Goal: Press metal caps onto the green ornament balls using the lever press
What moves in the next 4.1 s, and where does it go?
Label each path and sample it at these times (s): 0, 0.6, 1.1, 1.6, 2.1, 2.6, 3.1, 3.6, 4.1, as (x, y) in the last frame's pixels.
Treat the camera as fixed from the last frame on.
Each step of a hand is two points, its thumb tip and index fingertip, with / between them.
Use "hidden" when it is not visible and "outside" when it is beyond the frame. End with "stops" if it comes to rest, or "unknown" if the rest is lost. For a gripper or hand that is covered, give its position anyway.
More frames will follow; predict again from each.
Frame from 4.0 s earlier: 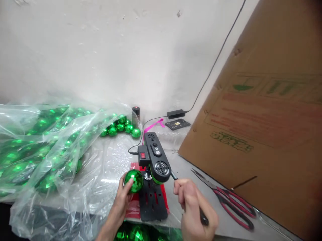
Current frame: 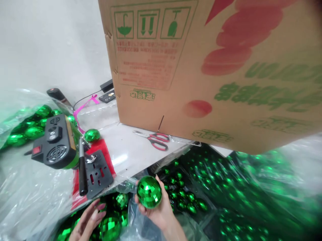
black lever handle of the press: (82, 173) (82, 173) (82, 173) (82, 173) (90, 171) (90, 171) (102, 178) stops
green faceted ornament ball: hidden (102, 208) (78, 196) (86, 185) (95, 174) (103, 173) stops

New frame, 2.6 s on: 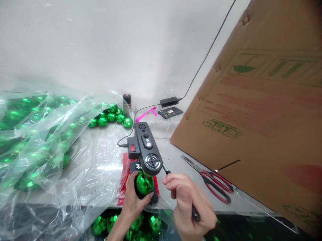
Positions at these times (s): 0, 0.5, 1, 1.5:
black lever handle of the press: (183, 197) (180, 207) stops
right hand: (175, 184)/(165, 193) (172, 191)/(165, 206) (173, 194)/(165, 207) (175, 192)/(166, 208)

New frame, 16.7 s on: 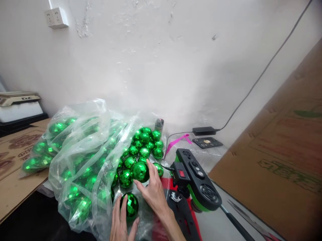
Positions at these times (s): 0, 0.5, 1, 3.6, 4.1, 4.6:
green faceted ornament ball: hidden (139, 189) (143, 211) hidden hidden hidden
green faceted ornament ball: (129, 205) (127, 207) (125, 202) (165, 218) (171, 218) (175, 218)
left hand: (130, 213)/(126, 195) (129, 212)/(126, 195) (128, 212)/(125, 192) (166, 218)/(157, 203) (178, 225)/(161, 198) (182, 227)/(165, 199)

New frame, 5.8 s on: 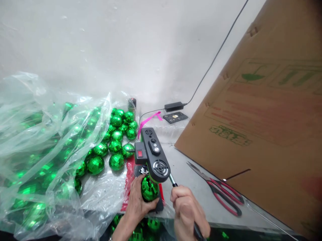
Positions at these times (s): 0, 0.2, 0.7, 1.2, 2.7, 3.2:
black lever handle of the press: (189, 216) (189, 216) (188, 216) (185, 210) (189, 209) (191, 203)
green faceted ornament ball: (116, 162) (116, 162) (116, 162) (116, 162) (116, 162) (131, 183)
left hand: (152, 196)/(143, 176) (151, 196)/(144, 176) (152, 196)/(144, 175) (152, 194)/(144, 174) (118, 159)/(109, 156) (128, 181)/(124, 171)
right hand: (182, 201)/(174, 215) (181, 200)/(174, 215) (182, 200)/(174, 216) (180, 199)/(172, 214) (182, 191)/(178, 217) (184, 184)/(179, 208)

